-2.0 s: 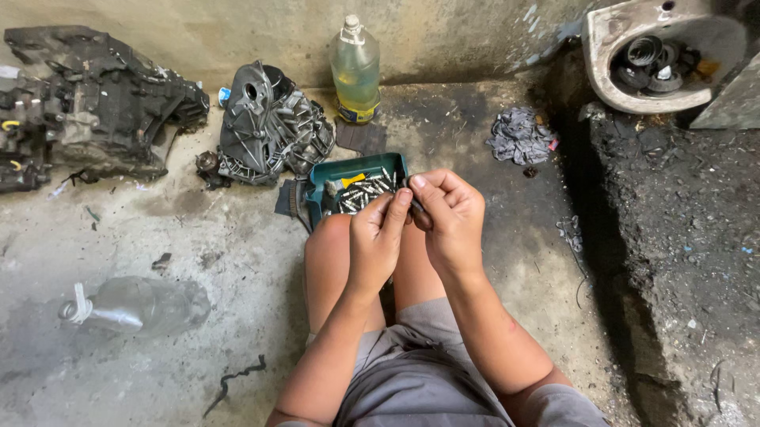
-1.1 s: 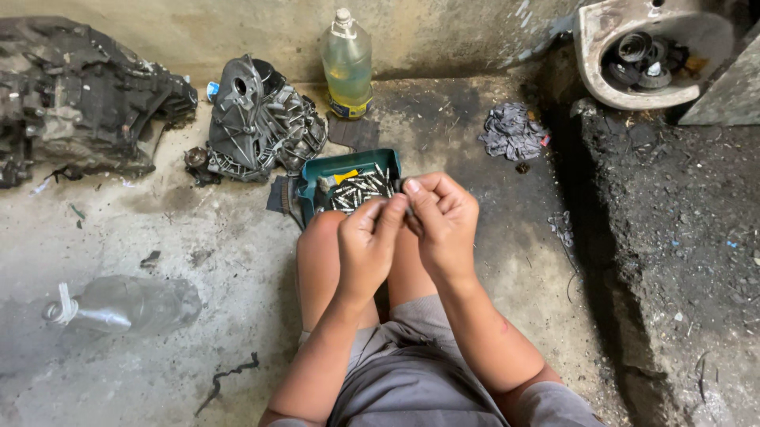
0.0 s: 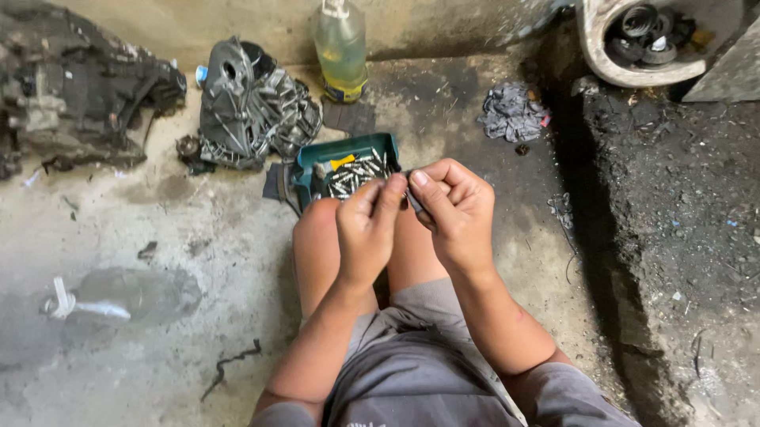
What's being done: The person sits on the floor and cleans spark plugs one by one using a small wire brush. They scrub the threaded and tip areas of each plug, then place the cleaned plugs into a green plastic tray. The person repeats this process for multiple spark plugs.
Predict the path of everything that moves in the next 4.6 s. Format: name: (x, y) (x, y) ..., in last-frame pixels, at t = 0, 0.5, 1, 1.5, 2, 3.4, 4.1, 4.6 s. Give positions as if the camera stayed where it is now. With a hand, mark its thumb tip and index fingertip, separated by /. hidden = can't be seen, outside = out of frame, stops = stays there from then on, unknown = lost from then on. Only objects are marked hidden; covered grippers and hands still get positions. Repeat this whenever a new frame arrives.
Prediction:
spark plug with white ceramic insulator: (394, 190) (387, 188) (398, 184) (394, 197) (404, 204) (393, 225) stops
small folded piece of dark gray sandpaper: (416, 198) (408, 196) (419, 189) (430, 187) (437, 188) (404, 229) (406, 176) (402, 193)
left hand: (400, 181)/(403, 205) (390, 181)/(404, 195) (406, 186)/(413, 203) (384, 195)/(401, 192) (406, 212)/(418, 195) (374, 213)/(397, 230) (374, 207)/(394, 224) (374, 208)/(395, 221)
right hand: (421, 174)/(417, 182) (417, 172)/(411, 180) (421, 162)/(419, 172) (440, 174)/(439, 179) (446, 182)/(443, 173) (428, 217)/(405, 207) (427, 198)/(406, 173) (434, 225)/(393, 220)

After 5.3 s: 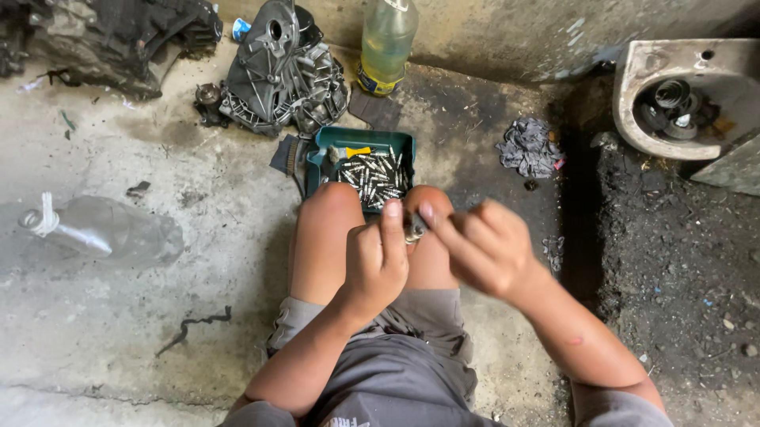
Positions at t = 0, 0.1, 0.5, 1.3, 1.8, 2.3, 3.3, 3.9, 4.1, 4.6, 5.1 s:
spark plug with white ceramic insulator: (408, 234) (406, 235) (404, 233) (395, 226) (393, 225) (394, 226) (399, 224) (407, 242) (418, 239) (448, 242) (444, 229)
small folded piece of dark gray sandpaper: (419, 221) (436, 199) (415, 241) (409, 230) (416, 208) (410, 192) (449, 223) (452, 238) (442, 235) (464, 233) (454, 218)
left hand: (398, 207)/(408, 230) (396, 210)/(411, 237) (391, 209)/(410, 231) (386, 208)/(398, 233) (378, 201)/(398, 230) (382, 206)/(398, 233) (397, 230)/(411, 230) (411, 245)/(421, 243) (428, 245)/(438, 239) (454, 246)/(453, 244) (446, 225)/(450, 223)
right hand: (459, 226)/(432, 206) (456, 220)/(447, 189) (452, 232)/(429, 213) (450, 228)/(424, 201) (457, 218)/(428, 191) (447, 207)/(419, 182) (444, 233)/(451, 194) (450, 239)/(442, 218) (447, 241)/(446, 230) (472, 234)/(463, 238) (467, 220)/(466, 224)

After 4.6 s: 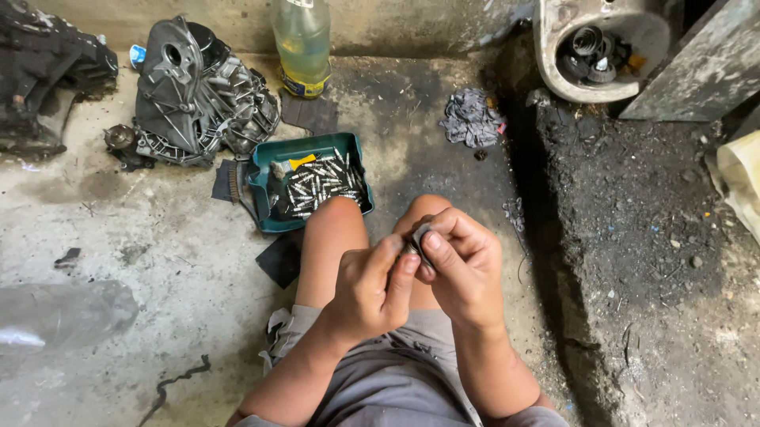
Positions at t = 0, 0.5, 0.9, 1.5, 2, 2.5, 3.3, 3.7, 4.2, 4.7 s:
spark plug with white ceramic insulator: (407, 251) (401, 237) (400, 248) (404, 240) (407, 235) (383, 233) (368, 186) (375, 166) (297, 54) (304, 75)
small folded piece of dark gray sandpaper: (422, 237) (410, 222) (409, 230) (411, 221) (417, 215) (439, 206) (401, 182) (395, 151) (317, 42) (329, 70)
left hand: (414, 255)/(414, 251) (403, 234)/(406, 229) (406, 250)/(404, 241) (415, 240)/(399, 217) (419, 234)/(404, 215) (391, 236)/(389, 222) (375, 200)/(367, 175) (376, 182)/(373, 158) (306, 48)/(306, 36) (314, 77)/(311, 56)
right hand: (429, 237)/(421, 243) (422, 221)/(422, 224) (413, 228)/(413, 239) (422, 214)/(424, 231) (430, 214)/(426, 226) (450, 207)/(446, 216) (407, 172)/(402, 173) (401, 152)/(396, 141) (317, 33)/(316, 28) (333, 69)/(333, 64)

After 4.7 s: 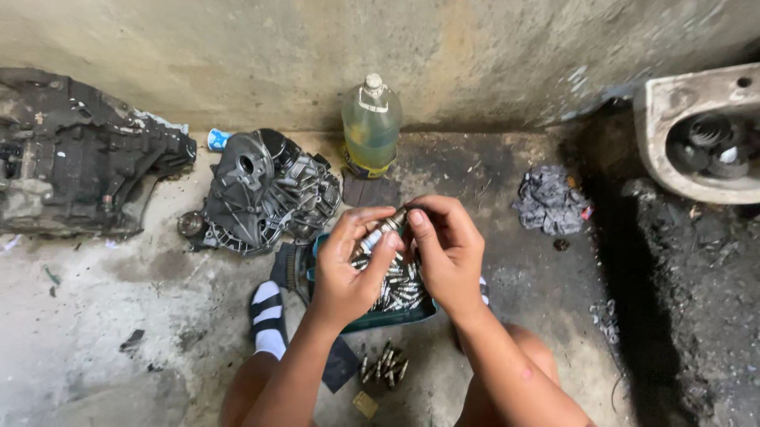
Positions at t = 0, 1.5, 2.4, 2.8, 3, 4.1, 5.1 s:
spark plug with white ceramic insulator: (384, 231) (410, 241) (393, 240) (398, 241) (412, 244) stops
small folded piece of dark gray sandpaper: (411, 215) (453, 253) (456, 249) (461, 252) (470, 254) (457, 263) hidden
left hand: (395, 236)/(393, 209) (389, 238)/(401, 230) (374, 250)/(378, 232) (382, 252)/(386, 232) (389, 261)/(397, 236) (385, 248)/(391, 232) (399, 249)/(413, 236)
right hand: (416, 215)/(415, 207) (419, 253)/(421, 226) (413, 258)/(419, 226) (417, 257)/(423, 228) (430, 257)/(435, 232) (416, 278)/(418, 255) (436, 255)/(409, 274)

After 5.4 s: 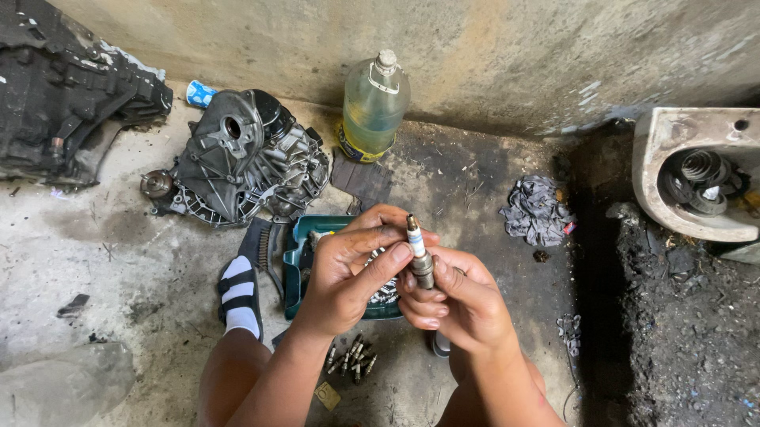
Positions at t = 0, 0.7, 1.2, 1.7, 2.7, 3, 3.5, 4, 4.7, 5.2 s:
spark plug with white ceramic insulator: (418, 251) (425, 253) (422, 254) (423, 246) (426, 231) (425, 231) (423, 240) (426, 241) (424, 245) (413, 244)
small folded piece of dark gray sandpaper: hidden (461, 269) (460, 268) (459, 259) (479, 267) (467, 260) (452, 248) (454, 244) (461, 258) (467, 274)
left hand: (403, 252)/(426, 242) (407, 252)/(422, 240) (403, 248)/(411, 241) (413, 256)/(420, 241) (399, 231)/(403, 210) (397, 228)/(406, 211) (402, 238)/(408, 220) (409, 245)/(409, 234) (415, 248)/(415, 235) (404, 242)/(409, 231)
right hand: (446, 262)/(415, 284) (459, 267)/(421, 278) (456, 272)/(417, 264) (450, 268)/(419, 247) (428, 254)/(452, 231) (440, 247)/(443, 240) (462, 245)/(439, 260) (459, 241)/(449, 248) (448, 250)/(445, 258) (425, 263)/(438, 241)

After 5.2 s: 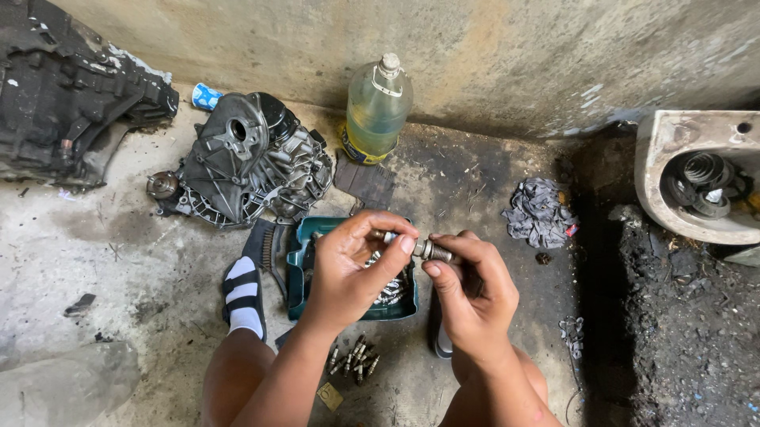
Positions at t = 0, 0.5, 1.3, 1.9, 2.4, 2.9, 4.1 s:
spark plug with white ceramic insulator: (416, 246) (418, 249) (411, 248) (403, 240) (400, 239) (401, 241) (408, 238)
small folded piece of dark gray sandpaper: (469, 275) (470, 275) (462, 253) (445, 242) (437, 248) (440, 246) (448, 236)
left hand: (407, 243)/(412, 232) (415, 252)/(430, 237) (410, 254)/(424, 242) (405, 254)/(416, 230) (408, 252)/(416, 231) (415, 251)/(419, 232) (422, 242)/(426, 229)
right hand: (427, 264)/(441, 243) (428, 263)/(447, 236) (475, 245)/(459, 238) (450, 249)/(447, 238) (449, 246)/(442, 237) (453, 241)/(446, 234) (458, 232)/(453, 232)

